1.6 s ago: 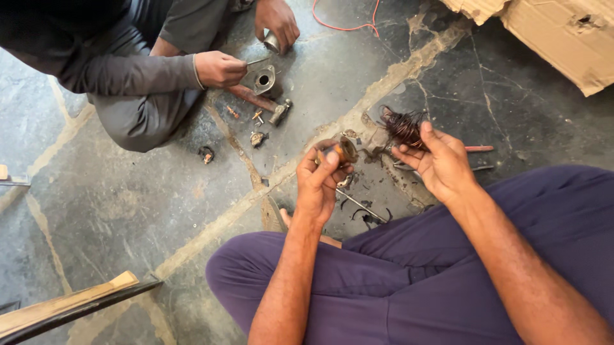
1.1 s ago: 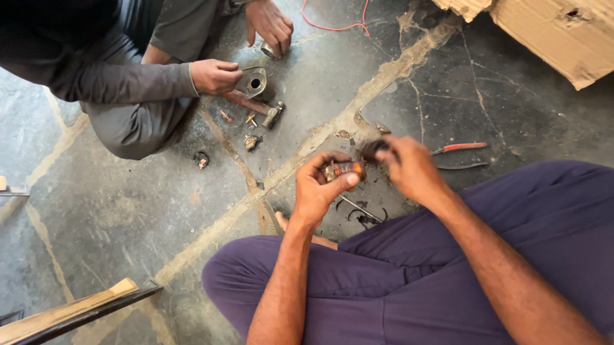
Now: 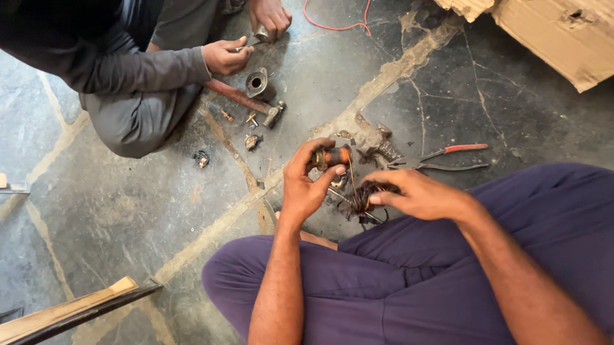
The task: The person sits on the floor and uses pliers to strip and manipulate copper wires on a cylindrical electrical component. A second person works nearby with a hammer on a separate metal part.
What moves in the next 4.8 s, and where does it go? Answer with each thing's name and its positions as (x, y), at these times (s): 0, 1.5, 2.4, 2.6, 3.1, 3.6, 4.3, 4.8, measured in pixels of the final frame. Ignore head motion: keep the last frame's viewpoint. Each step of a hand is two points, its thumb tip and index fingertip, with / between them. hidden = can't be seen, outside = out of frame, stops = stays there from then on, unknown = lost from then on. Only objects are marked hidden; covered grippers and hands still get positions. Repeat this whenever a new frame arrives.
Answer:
cylindrical copper-wound solenoid spool: (332, 157) (329, 164) (345, 165) (349, 167) (335, 164) (342, 169) (353, 171) (365, 186)
tangled bundle of copper wire: (372, 196) (358, 199) (377, 149) (378, 150) (380, 179) (372, 178) (378, 185) (387, 154)
left hand: (344, 167)/(330, 144) (344, 176)/(333, 150) (347, 178)/(338, 144) (349, 183)/(345, 152) (336, 180)/(330, 152) (336, 186)/(337, 162) (341, 185)/(346, 164) (355, 198)/(362, 177)
right hand: (373, 200)/(364, 184) (375, 196)/(365, 185) (379, 160)/(380, 143) (376, 162)/(383, 143) (391, 188)/(376, 163) (378, 182)/(374, 159) (383, 184)/(373, 167) (402, 133)/(391, 149)

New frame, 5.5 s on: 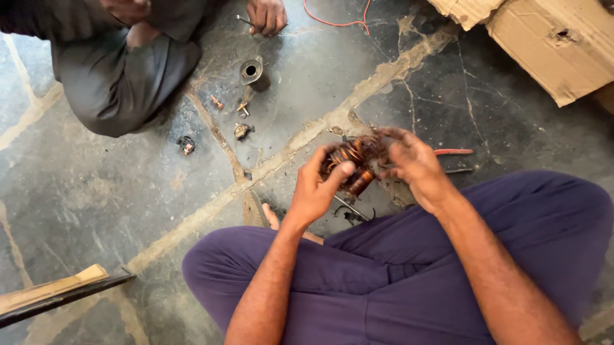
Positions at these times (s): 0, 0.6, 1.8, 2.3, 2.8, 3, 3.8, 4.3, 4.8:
cylindrical copper-wound solenoid spool: (360, 182) (363, 154) (402, 168) (353, 172) (342, 188) (369, 160) (359, 173) (376, 161) (370, 178)
tangled bundle of copper wire: (353, 155) (327, 141) (382, 199) (315, 163) (313, 151) (343, 166) (344, 161) (347, 161) (354, 160)
left hand: (349, 167)/(345, 150) (326, 149)/(321, 138) (378, 200)/(373, 196) (298, 145)/(320, 154) (300, 136)/(310, 151) (344, 156)/(330, 175) (342, 147)/(335, 166) (332, 146)/(343, 170) (367, 158)/(360, 160)
right hand: (392, 146)/(380, 133) (374, 162)/(375, 142) (408, 170)/(396, 143) (366, 186)/(359, 162) (359, 212)/(351, 195) (384, 181)/(381, 164) (375, 191)/(369, 180) (379, 177)/(379, 147) (390, 195)/(382, 176)

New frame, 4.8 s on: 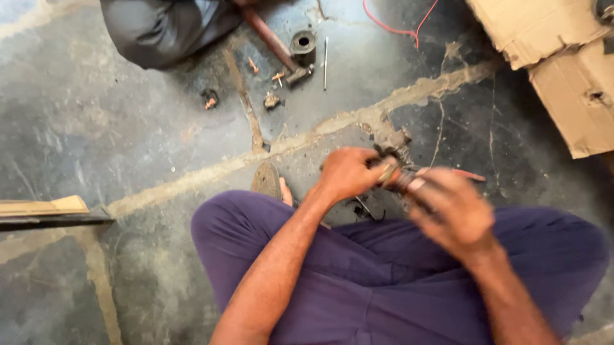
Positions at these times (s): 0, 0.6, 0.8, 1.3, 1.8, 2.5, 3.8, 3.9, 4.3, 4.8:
cylindrical copper-wound solenoid spool: (401, 179) (366, 210) (399, 188) (379, 200) (393, 207) (376, 212) (407, 180) (406, 178) (415, 177) (408, 172)
tangled bundle of copper wire: (374, 163) (378, 163) (381, 164) (384, 173) (386, 180) (381, 169) (381, 169) (382, 167) (375, 167) (366, 152)
left hand: (390, 163)/(377, 165) (366, 144)/(356, 162) (386, 159)/(375, 171) (373, 152)/(371, 170) (384, 163)/(373, 175) (372, 147)/(360, 165) (397, 199)/(381, 149) (396, 197)/(380, 148) (394, 177)/(381, 148) (388, 159)/(365, 132)
right hand: (413, 200)/(417, 179) (385, 232)/(377, 207) (417, 211)/(415, 191) (391, 224)/(391, 204) (416, 228)/(407, 218) (386, 238)/(382, 221) (408, 187)/(412, 162) (412, 183)/(410, 161) (433, 173)/(412, 155) (419, 181)/(429, 173)

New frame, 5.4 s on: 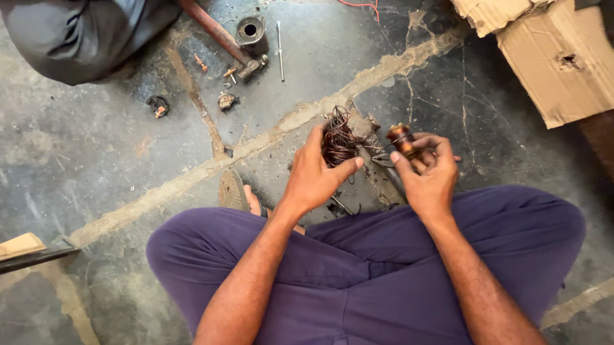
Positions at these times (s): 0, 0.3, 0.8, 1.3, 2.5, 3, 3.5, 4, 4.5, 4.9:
cylindrical copper-wound solenoid spool: (404, 142) (364, 180) (430, 125) (359, 194) (424, 143) (386, 178) (395, 186) (415, 162) (430, 156) (402, 164)
tangled bundle of copper wire: (339, 142) (309, 126) (377, 185) (319, 123) (394, 187) (367, 170) (380, 154) (402, 188) (386, 165) (365, 175)
left hand: (357, 162)/(333, 126) (319, 143)/(301, 104) (363, 206)/(379, 166) (320, 143)/(310, 112) (386, 211)/(392, 165) (369, 191)/(372, 156) (371, 169)/(370, 136) (383, 197)/(394, 169) (359, 174)/(371, 149) (369, 201)/(367, 143)
right hand: (393, 156)/(414, 142) (370, 195)/(372, 171) (431, 144)/(452, 123) (365, 215)/(366, 195) (437, 162)/(437, 133) (413, 210)/(392, 201) (412, 213)/(401, 195) (442, 186)/(430, 173) (418, 170)/(416, 144) (396, 173)/(403, 146)

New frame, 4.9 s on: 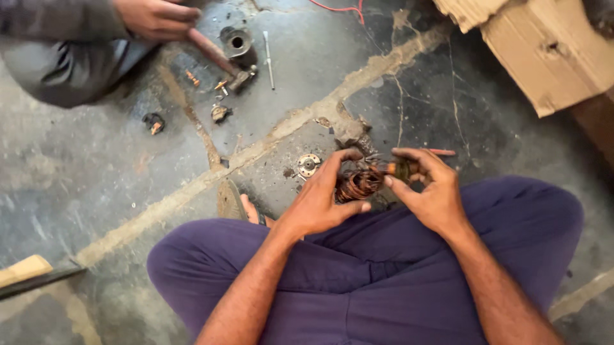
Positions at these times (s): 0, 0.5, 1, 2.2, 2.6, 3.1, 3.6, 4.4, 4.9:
cylindrical copper-wound solenoid spool: (395, 170) (387, 184) (378, 180) (393, 159) (358, 212) (391, 158) (417, 165) (358, 201) (402, 155)
tangled bundle of copper wire: (358, 184) (342, 173) (333, 169) (349, 167) (298, 132) (347, 163) (370, 162) (344, 146) (386, 182)
left hand: (364, 209)/(358, 152) (352, 188)/(347, 159) (352, 186)/(340, 150) (364, 180)/(343, 140) (318, 140)/(293, 111) (331, 160)/(353, 147) (376, 175)/(361, 138) (342, 153)/(323, 128) (371, 184)/(371, 154)
right hand: (390, 180)/(395, 152) (392, 195)/(382, 167) (396, 181)/(383, 158) (385, 158)/(385, 156) (361, 232)/(351, 201) (380, 164)/(391, 142) (421, 171)/(425, 143) (374, 212)/(370, 192) (405, 171)/(405, 139)

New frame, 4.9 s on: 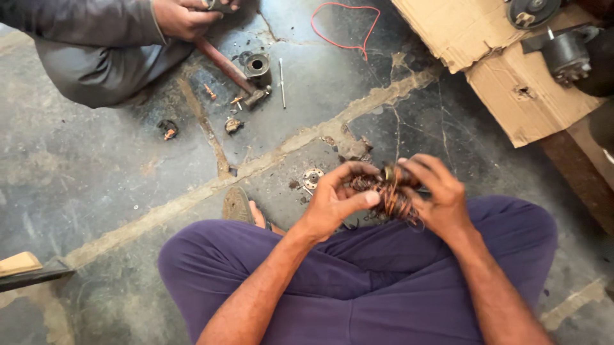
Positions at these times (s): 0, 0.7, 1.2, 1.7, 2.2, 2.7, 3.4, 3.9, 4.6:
cylindrical copper-wound solenoid spool: (399, 175) (393, 177) (389, 165) (383, 162) (362, 198) (381, 170) (384, 188) (361, 208) (361, 206)
tangled bundle of copper wire: (387, 196) (362, 182) (358, 183) (361, 184) (335, 165) (369, 202) (361, 194) (341, 168) (350, 176)
left hand: (374, 197)/(374, 172) (361, 180)/(349, 168) (345, 173)/(342, 156) (361, 202)/(357, 162) (340, 174)/(325, 147) (364, 213)/(365, 187) (370, 214)/(360, 170) (351, 176)/(333, 161) (362, 189)/(347, 164)
right hand: (401, 190)/(403, 161) (405, 184)/(399, 162) (388, 177)/(392, 152) (386, 174)/(391, 146) (369, 210)/(364, 187) (388, 184)/(392, 158) (375, 197)/(376, 175) (369, 224)/(363, 198) (344, 214)/(359, 204)

